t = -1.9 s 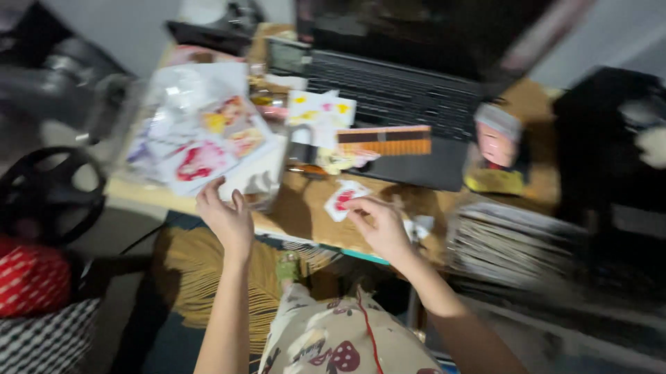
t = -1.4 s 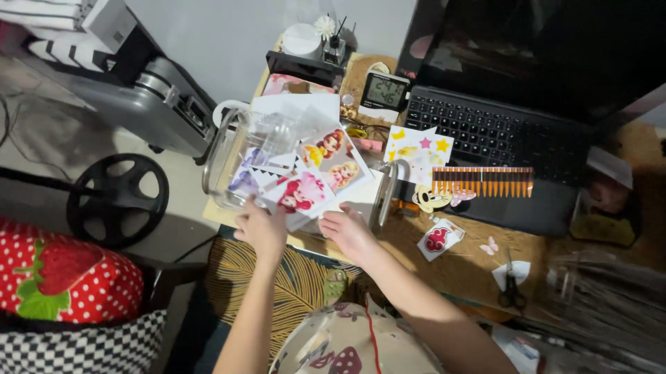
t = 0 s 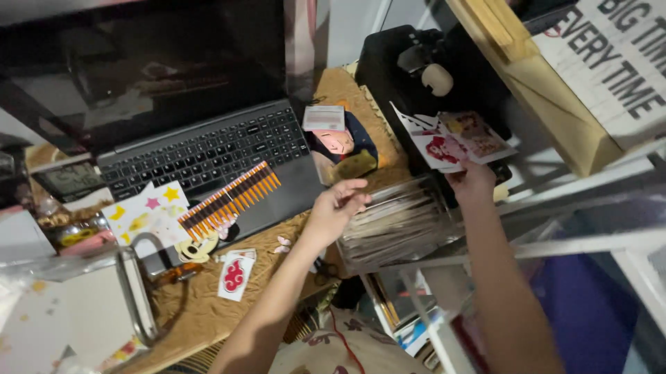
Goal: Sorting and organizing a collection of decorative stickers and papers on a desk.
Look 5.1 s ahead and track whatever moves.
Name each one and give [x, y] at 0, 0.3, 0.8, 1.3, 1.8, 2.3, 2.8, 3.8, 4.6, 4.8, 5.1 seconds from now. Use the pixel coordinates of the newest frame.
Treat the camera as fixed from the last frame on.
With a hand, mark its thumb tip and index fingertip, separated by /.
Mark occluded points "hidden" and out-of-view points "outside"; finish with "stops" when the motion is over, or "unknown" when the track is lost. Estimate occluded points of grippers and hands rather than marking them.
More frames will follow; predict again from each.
bunch of princess picture sheets: [458, 140] [473, 133] [429, 151] stops
single clear plastic sleeve: hidden hidden hidden [20, 313] outside outside outside outside outside [43, 358] [204, 296]
stack of clear plastic bags: [31, 286] [31, 286] [31, 286] [42, 309] [41, 319] [38, 318] [64, 320] [26, 340] [8, 335] stops
left hand: [361, 197]/[364, 184] [317, 204]/[320, 191] [41, 336]/[29, 329] [10, 347]/outside outside outside outside outside outside outside [154, 320]/[123, 287]
right hand: [469, 154]/[469, 149] [484, 143]/[490, 147] [192, 231]/[179, 222] [87, 282]/[66, 258] [49, 268]/[37, 250] [97, 245]/[91, 250] [114, 239]/[106, 242] outside [6, 368]/[8, 322] [145, 296]/[134, 289] [266, 259]/[260, 240]

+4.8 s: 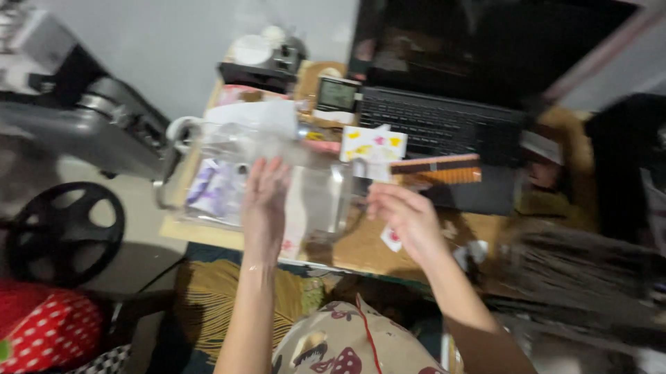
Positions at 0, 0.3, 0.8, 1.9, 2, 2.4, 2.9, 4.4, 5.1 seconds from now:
single clear plastic sleeve: [302, 203] [435, 230] [477, 280] [436, 232] [436, 228] [439, 228] [447, 228] [458, 238] [475, 241]
white star sticker sheets: [373, 151] [373, 151] [373, 151] [373, 151] [387, 145] [374, 140] [446, 163] [461, 232] [476, 243]
red cloud sticker: [393, 237] [393, 237] [393, 237] [393, 237] [393, 237] [393, 237] [393, 237] [393, 237] [454, 171]
left hand: [274, 179]/[267, 157] [403, 224]/[386, 186] [481, 251]/[481, 232] [419, 202]/[416, 185] [387, 167]/[380, 141] [361, 147]/[345, 135] [430, 153]/[430, 145] [455, 203]/[460, 198] [438, 172]/[432, 159]
right hand: [381, 201]/[372, 192] [493, 232]/[495, 213] [506, 245]/[512, 239] [455, 207]/[455, 210] [454, 204]/[453, 208] [458, 202]/[455, 205] [460, 203]/[455, 205] [473, 217]/[464, 210] [491, 227]/[484, 222]

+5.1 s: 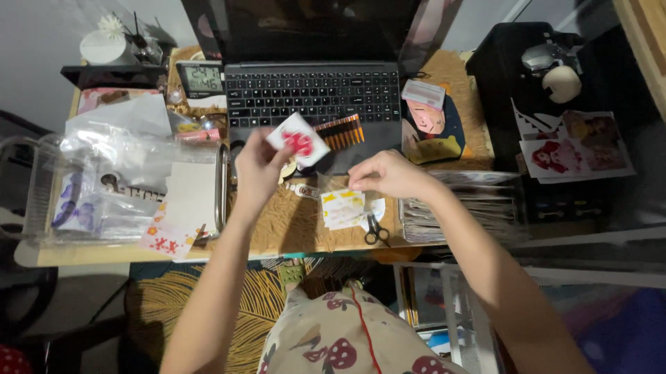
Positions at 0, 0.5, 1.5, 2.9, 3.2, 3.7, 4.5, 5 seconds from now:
single clear plastic sleeve: [346, 206] [353, 191] [367, 158] [351, 172] [355, 177] [454, 169] [460, 179] [462, 174]
white star sticker sheets: [342, 208] [350, 194] [357, 167] [352, 179] [356, 182] [458, 169] hidden hidden
red cloud sticker: [298, 142] [348, 201] hidden hidden hidden hidden hidden hidden
white paper cutout: [374, 212] [374, 212] [317, 125] hidden hidden hidden hidden hidden
left hand: [290, 146]/[281, 135] [325, 148]/[332, 143] [288, 117]/[288, 114] [325, 165]/[327, 152] [328, 160]/[328, 159] [417, 186]/[414, 160] [412, 188]/[422, 177] [430, 192]/[432, 188]
right hand: [356, 189]/[351, 185] [370, 182]/[363, 177] [374, 171]/[368, 166] [382, 171]/[381, 160] [386, 168]/[386, 166] [490, 167]/[494, 158] [505, 180]/[507, 179] [488, 195]/[491, 181]

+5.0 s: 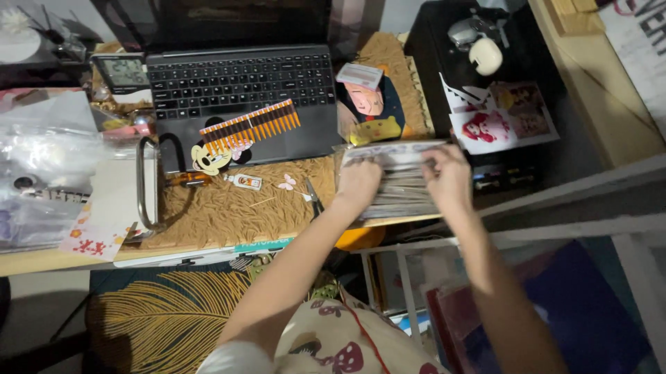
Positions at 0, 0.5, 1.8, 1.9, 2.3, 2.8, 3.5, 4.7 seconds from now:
stack of clear plastic bags: [47, 179] [47, 179] [47, 179] [47, 179] [47, 179] [47, 179] outside outside
orange and red floral paper: [92, 236] [92, 236] [92, 236] [92, 236] [92, 236] [92, 236] [96, 257] hidden
Minecraft logo cutout: [57, 194] [57, 194] [57, 194] [57, 194] [57, 194] [57, 194] [57, 194] [256, 223]
left hand: [371, 173]/[374, 169] [310, 204]/[312, 189] [248, 195]/[246, 195] [248, 200]/[243, 195] [273, 189]/[277, 182] [62, 232]/[36, 233] outside [45, 209]/[45, 196]
right hand: [423, 170]/[424, 155] [314, 223]/[310, 219] [289, 219]/[285, 213] [290, 215]/[285, 209] [349, 173]/[343, 165] [130, 254]/[129, 248] [80, 249]/[79, 228] [264, 218]/[264, 222]

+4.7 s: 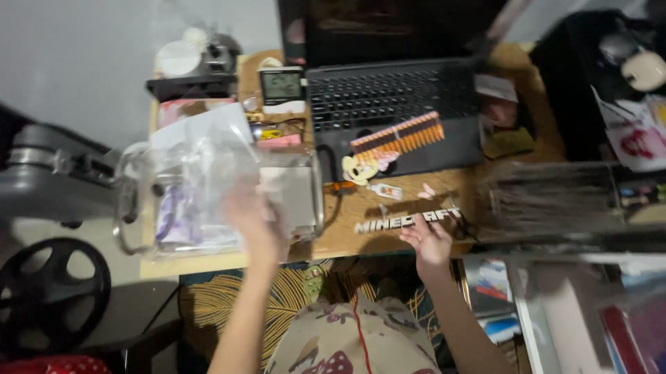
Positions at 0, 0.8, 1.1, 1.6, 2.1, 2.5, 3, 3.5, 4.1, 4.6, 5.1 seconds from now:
stack of clear plastic bags: [213, 182] [179, 142] [179, 142] [179, 142] [179, 142] [179, 142] [179, 142] [179, 142] [179, 142] [179, 142] [220, 187]
Minecraft logo cutout: [408, 220] [476, 293] [500, 285] [644, 209] [558, 255] [460, 275] [456, 248] [465, 224] hidden hidden hidden
tiny white paper scrap: [383, 210] [405, 199] [469, 258] hidden hidden hidden hidden hidden hidden hidden hidden
orange bin lid: hidden [468, 231] [468, 231] [468, 231] [468, 231] [468, 231] [469, 194] [476, 193] [433, 209] [433, 209] hidden
left hand: [260, 199]/[255, 187] [417, 202]/[416, 194] [480, 267]/[486, 260] [599, 229]/[600, 224] [525, 264]/[528, 262] [451, 276]/[444, 277] [449, 252]/[443, 251] [450, 215]/[455, 205] [435, 249]/[435, 246] [280, 247]/[277, 245] [216, 212]/[167, 219]
right hand: [417, 215]/[414, 219] [483, 285]/[478, 289] [507, 282]/[502, 281] outside [524, 271]/[521, 266] [477, 278]/[471, 276] [475, 220]/[473, 216] [495, 208]/[491, 202] [445, 238]/[443, 234] [357, 252]/[346, 246] [283, 281]/[272, 251]

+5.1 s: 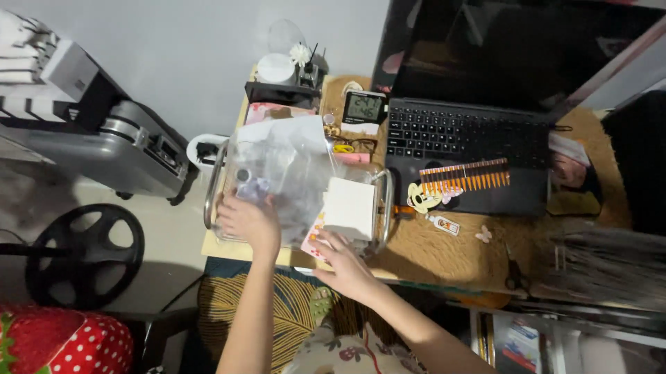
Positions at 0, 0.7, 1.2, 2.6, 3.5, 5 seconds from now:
stack of clear plastic bags: [281, 179] [316, 171] [292, 187] [293, 176] [359, 150] [361, 186]
left hand: [272, 198]/[234, 194] [318, 206]/[315, 197] [262, 185]/[259, 175] [258, 143]/[260, 144] [310, 198]/[283, 183] [314, 186]/[318, 189]
right hand: [315, 270]/[311, 242] [308, 238]/[328, 182] [335, 169]/[362, 146] [331, 167]/[327, 162] [406, 178]/[410, 142] [386, 191]/[379, 193]

